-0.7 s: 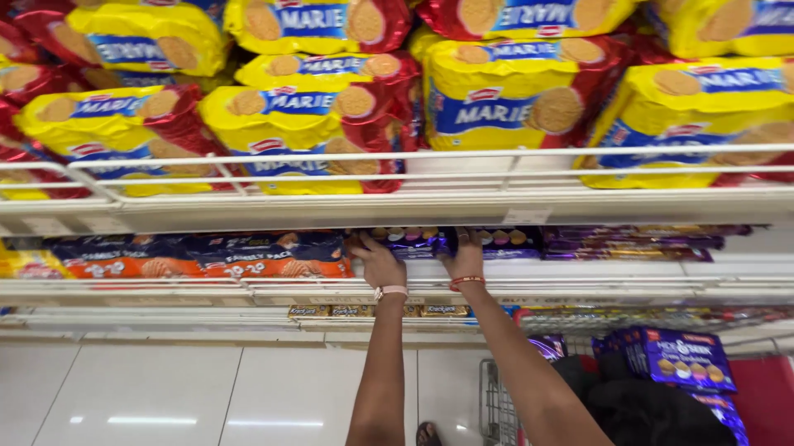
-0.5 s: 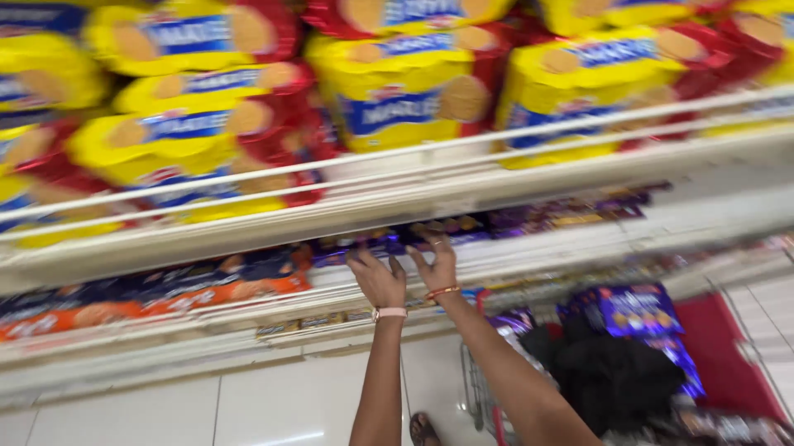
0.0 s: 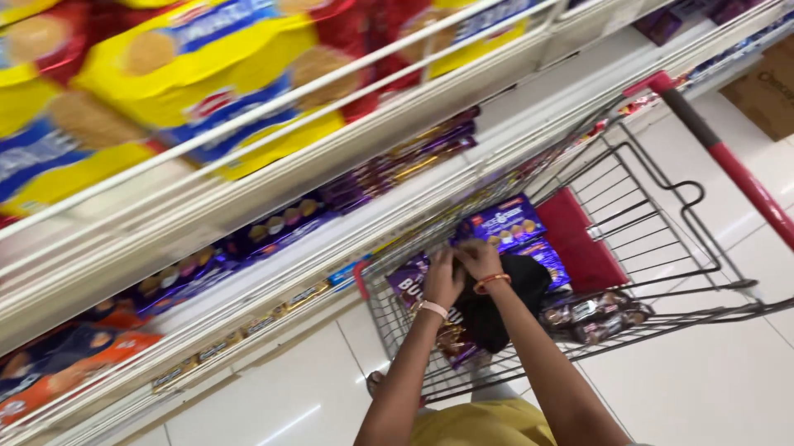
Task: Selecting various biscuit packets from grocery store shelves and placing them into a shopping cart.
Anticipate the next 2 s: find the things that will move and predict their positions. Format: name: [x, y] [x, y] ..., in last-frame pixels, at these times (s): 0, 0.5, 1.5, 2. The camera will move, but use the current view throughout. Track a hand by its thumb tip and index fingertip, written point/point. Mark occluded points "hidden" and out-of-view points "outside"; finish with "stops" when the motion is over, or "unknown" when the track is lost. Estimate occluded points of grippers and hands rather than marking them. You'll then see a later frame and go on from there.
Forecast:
purple Hide & Seek biscuit pack: [505, 224] [498, 242] [483, 279] [287, 276]
left hand: [460, 270]/[452, 249] [488, 264]/[472, 258] [465, 305]/[439, 282] [256, 304]/[242, 286]
right hand: [456, 251]/[458, 246] [523, 246]/[540, 236] [517, 277]/[521, 270] [341, 281]/[338, 257]

